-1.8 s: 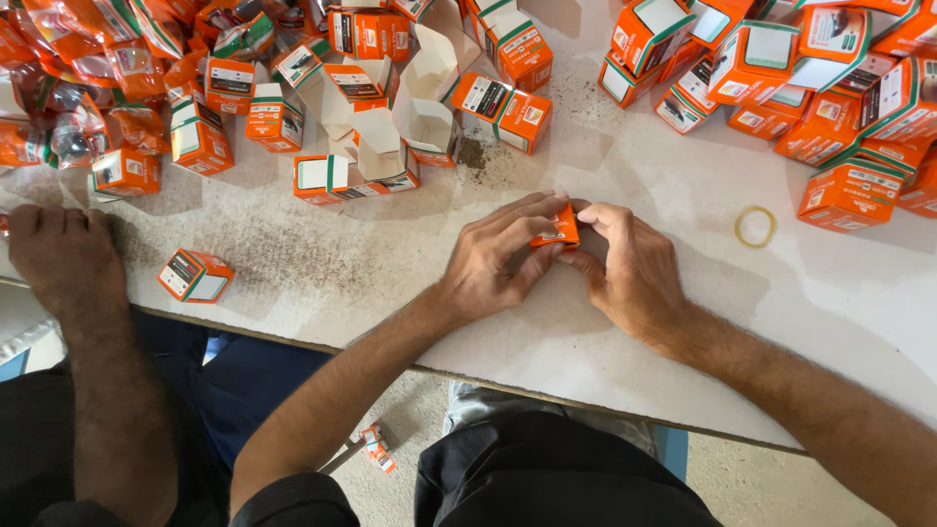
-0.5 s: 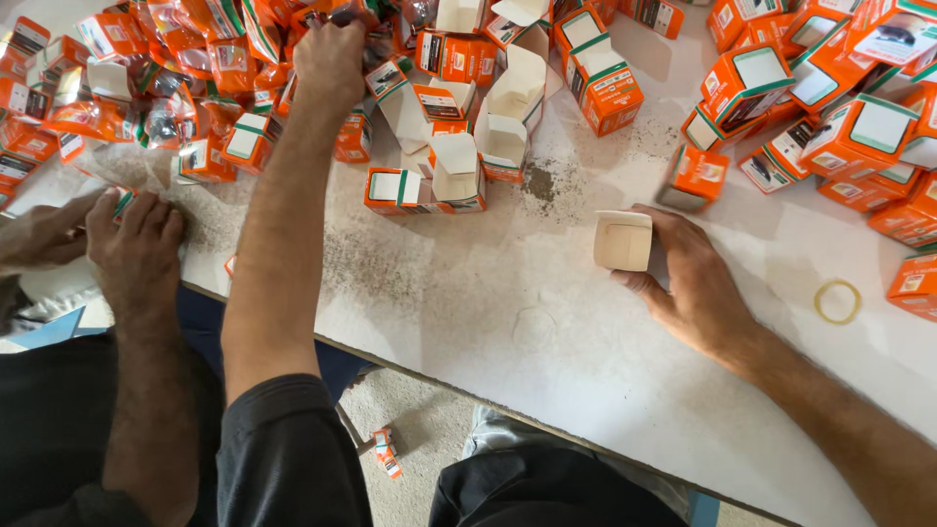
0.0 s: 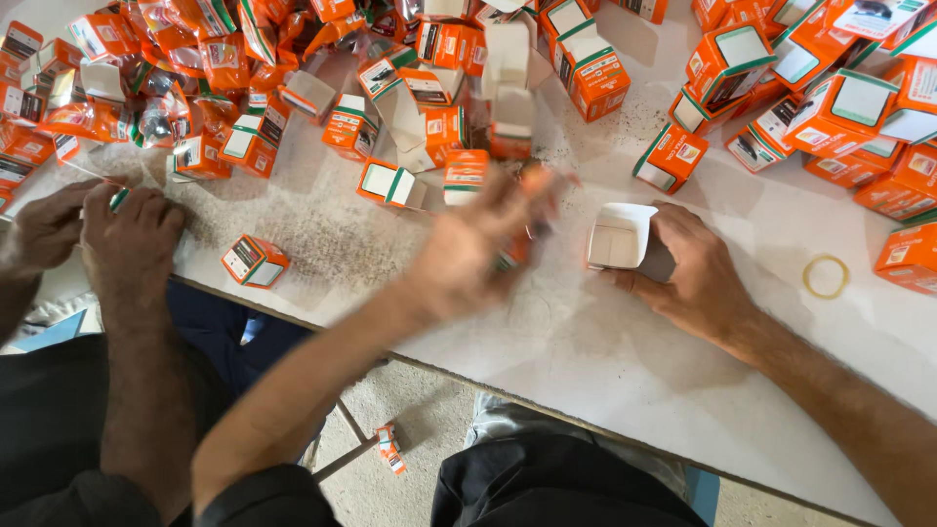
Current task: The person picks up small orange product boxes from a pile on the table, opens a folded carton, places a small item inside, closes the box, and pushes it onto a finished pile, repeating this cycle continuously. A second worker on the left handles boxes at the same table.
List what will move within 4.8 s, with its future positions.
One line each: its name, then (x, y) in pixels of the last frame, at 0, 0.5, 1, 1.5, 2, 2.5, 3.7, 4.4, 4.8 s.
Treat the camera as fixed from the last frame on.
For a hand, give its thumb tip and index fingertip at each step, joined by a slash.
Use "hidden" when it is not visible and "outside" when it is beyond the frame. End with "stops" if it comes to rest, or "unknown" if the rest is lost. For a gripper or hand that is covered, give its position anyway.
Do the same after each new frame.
small orange product box: (618, 239) (632, 259) (633, 259) (631, 255) (628, 258) (634, 263) hidden hidden hidden
small orange product box: (466, 176) (466, 176) (466, 176) (466, 176) (466, 176) (466, 176) (572, 209) (600, 255) (604, 254)
orange plastic-wrapped part: (527, 212) (560, 263) (636, 261) (630, 258) hidden hidden hidden hidden hidden
orange plastic-wrapped part: hidden hidden hidden hidden hidden hidden hidden (438, 118) (595, 271)
left hand: (526, 247)/(546, 199) (549, 282)/(572, 254) (628, 295)/(645, 265) (627, 242)/(611, 235) (623, 257)/(624, 251) (631, 292)/(638, 267) (372, 13)/(369, 6) (418, 162)/(396, 105) (588, 290)/(598, 261)
right hand: (605, 279)/(627, 223) (621, 307)/(646, 249) (622, 303)/(648, 250) (628, 296)/(674, 238) (634, 295)/(646, 259) (634, 293)/(680, 256) (575, 244)/(585, 182) (608, 287)/(618, 236) (610, 298)/(617, 244)

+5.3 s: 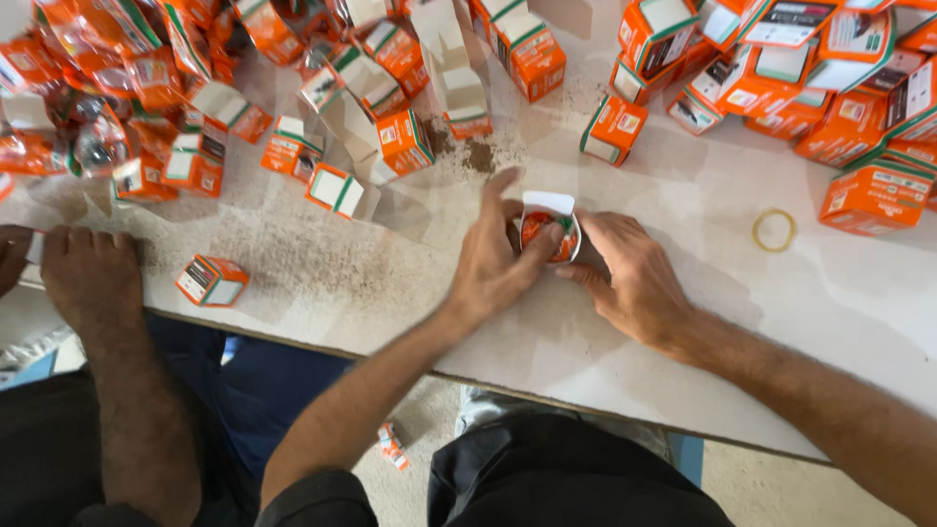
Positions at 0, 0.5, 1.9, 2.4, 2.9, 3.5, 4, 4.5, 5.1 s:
small orange product box: (549, 233) (548, 232) (718, 10) hidden hidden hidden hidden hidden hidden
small orange product box: (340, 192) (340, 192) (340, 192) (353, 140) (472, 147) (547, 244) (576, 257) (572, 245) (569, 249)
orange plastic-wrapped part: hidden hidden hidden hidden hidden (320, 53) (570, 263) (572, 252) (569, 254)
left hand: (550, 236)/(522, 194) (516, 233)/(545, 217) (386, 209)/(322, 184) (388, 167)/(331, 116) (300, 52)/(324, 0) (321, 79)/(326, 37) (555, 282)/(574, 262) (563, 246)/(543, 211) (558, 249)/(564, 237)
right hand: (560, 274)/(574, 215) (569, 267)/(556, 226) (647, 141)/(715, 52) (446, 247)/(406, 173) (481, 199)/(493, 127) (560, 281)/(565, 221) (579, 290)/(574, 235) (574, 293)/(583, 233) (586, 286)/(579, 248)

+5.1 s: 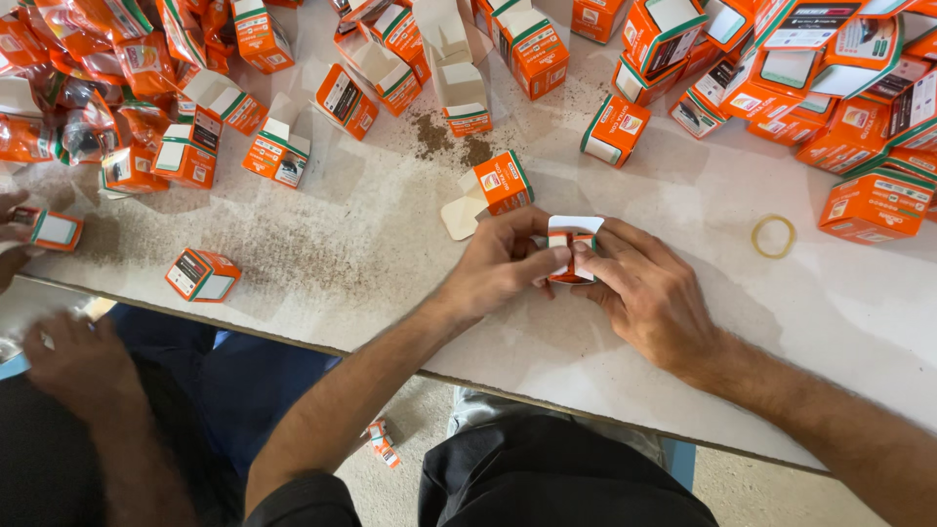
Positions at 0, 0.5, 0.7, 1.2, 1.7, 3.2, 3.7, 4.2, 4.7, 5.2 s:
small orange product box: (615, 130) (615, 130) (615, 130) (615, 130) (676, 114) (746, 159) stops
small orange product box: (572, 252) (578, 261) (577, 259) (695, 143) hidden hidden hidden hidden hidden hidden
small orange product box: (498, 184) (498, 184) (498, 184) (498, 184) (498, 184) (498, 184) (559, 213) (530, 194) (598, 234) (593, 223)
orange plastic-wrapped part: hidden hidden hidden hidden hidden hidden hidden outside (578, 242) (589, 227)
pile of orange boxes: (805, 81) (805, 81) (805, 81) (805, 81) (922, 50) (877, 61) stops
left hand: (560, 251)/(566, 239) (573, 288)/(581, 260) (571, 296)/(571, 274) (576, 264)/(580, 223) (707, 189)/(654, 23) (708, 134)/(694, 64) (510, 187)/(513, 159) (382, 43)/(354, 17) (546, 264)/(552, 252) (598, 260)/(588, 216)
right hand: (588, 289)/(582, 251) (584, 286)/(614, 248) (585, 290)/(606, 250) (704, 174)/(711, 156) (828, 272)/outside (834, 253)/outside (552, 233)/(551, 184) (542, 238)/(545, 179) (587, 269)/(601, 209) (585, 268)/(602, 209)

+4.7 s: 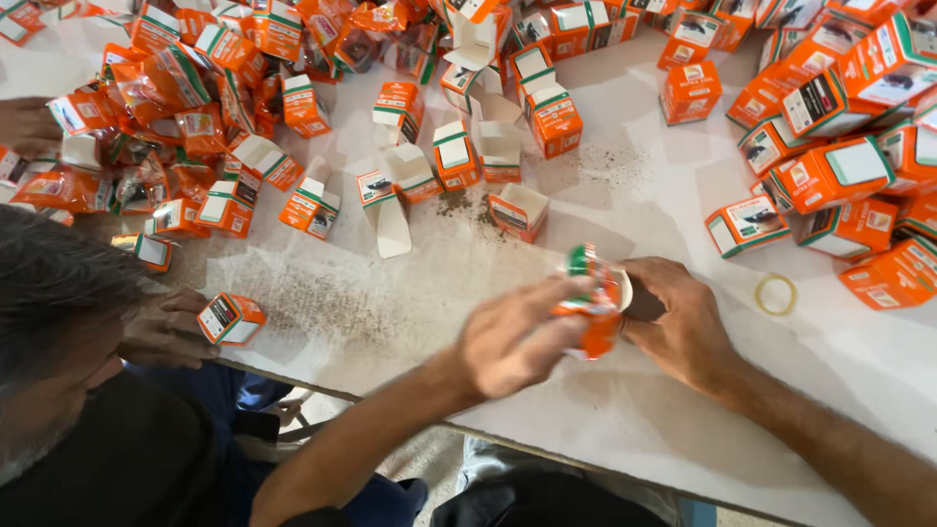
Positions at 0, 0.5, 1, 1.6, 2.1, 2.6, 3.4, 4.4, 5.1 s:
small orange product box: (611, 293) (604, 282) (602, 284) (595, 283) (592, 283) (599, 290) (673, 136) stops
small orange product box: (517, 212) (517, 212) (517, 212) (517, 212) (517, 212) (517, 212) (633, 296) (603, 268) (599, 271)
orange plastic-wrapped part: hidden hidden hidden hidden hidden hidden hidden (464, 98) (600, 274)
left hand: (561, 320)/(567, 310) (611, 317)/(601, 275) (600, 313)/(590, 268) (594, 277)/(584, 264) (590, 279)/(594, 276) (592, 317)/(595, 292) (598, 293)/(621, 257) (471, 154)/(409, 76) (585, 271)/(575, 229)
right hand: (600, 325)/(613, 268) (598, 324)/(614, 268) (591, 326)/(611, 267) (603, 322)/(631, 258) (604, 317)/(602, 272) (599, 321)/(631, 276) (641, 304)/(652, 196) (602, 304)/(617, 263) (593, 313)/(616, 255)

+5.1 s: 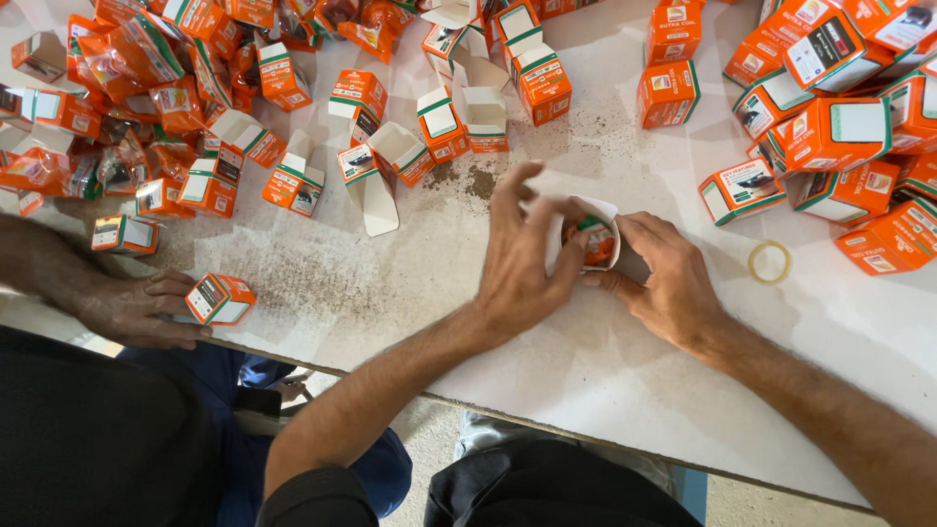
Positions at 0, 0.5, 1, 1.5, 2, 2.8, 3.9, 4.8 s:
small orange product box: (591, 239) (587, 242) (596, 250) (592, 252) (798, 72) (676, 73) stops
small orange product box: (486, 122) (486, 122) (486, 122) (486, 122) (479, 121) (597, 219) (599, 225) (591, 227)
orange plastic-wrapped part: hidden hidden hidden hidden hidden (395, 18) (598, 229) (589, 231)
left hand: (576, 239)/(566, 196) (578, 233)/(591, 230) (583, 242)/(600, 219) (590, 282)/(592, 262) (500, 143)/(498, 88) (411, 36)/(408, 14) (604, 233)/(597, 218) (571, 216)/(596, 215)
right hand: (586, 282)/(609, 222) (603, 277)/(599, 239) (591, 278)/(610, 245) (592, 280)/(624, 231) (670, 195)/(770, 112) (591, 259)/(604, 206) (593, 268)/(599, 209) (603, 271)/(598, 218)

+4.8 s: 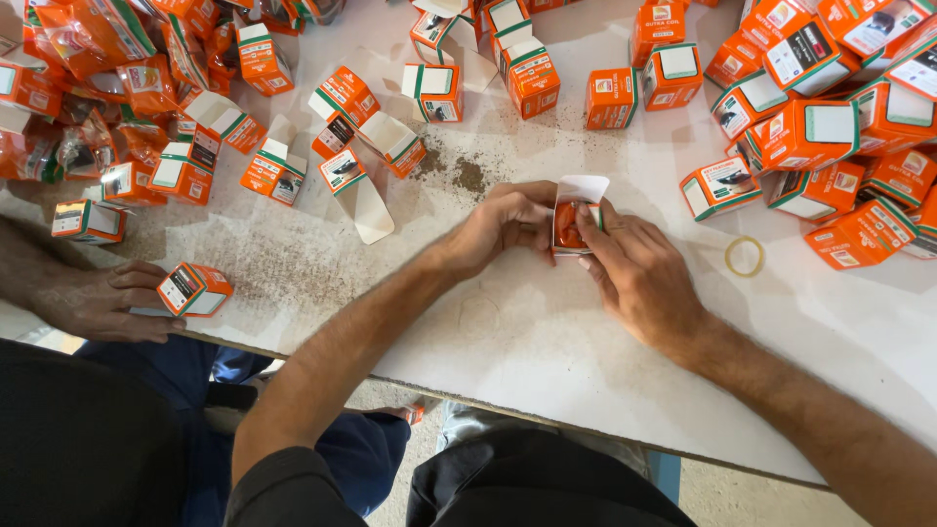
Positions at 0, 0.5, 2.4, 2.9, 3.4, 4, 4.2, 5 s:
small orange product box: (531, 82) (531, 82) (592, 200) (566, 232) (591, 239) (586, 229) (577, 228) (571, 231)
orange plastic-wrapped part: hidden hidden hidden (350, 0) (585, 241) (594, 232) (580, 228) (573, 234)
left hand: (557, 210)/(581, 209) (577, 248)/(596, 216) outside (390, 25)/outside (565, 253)/(588, 228) (599, 239)/(583, 221) (581, 232)/(553, 190) (570, 221)/(571, 222)
right hand: (586, 265)/(583, 213) (584, 261)/(609, 231) (596, 234)/(596, 189) (564, 267)/(591, 213) (581, 267)/(601, 220) (574, 271)/(597, 216) (574, 269)/(600, 219) (585, 266)/(581, 217)

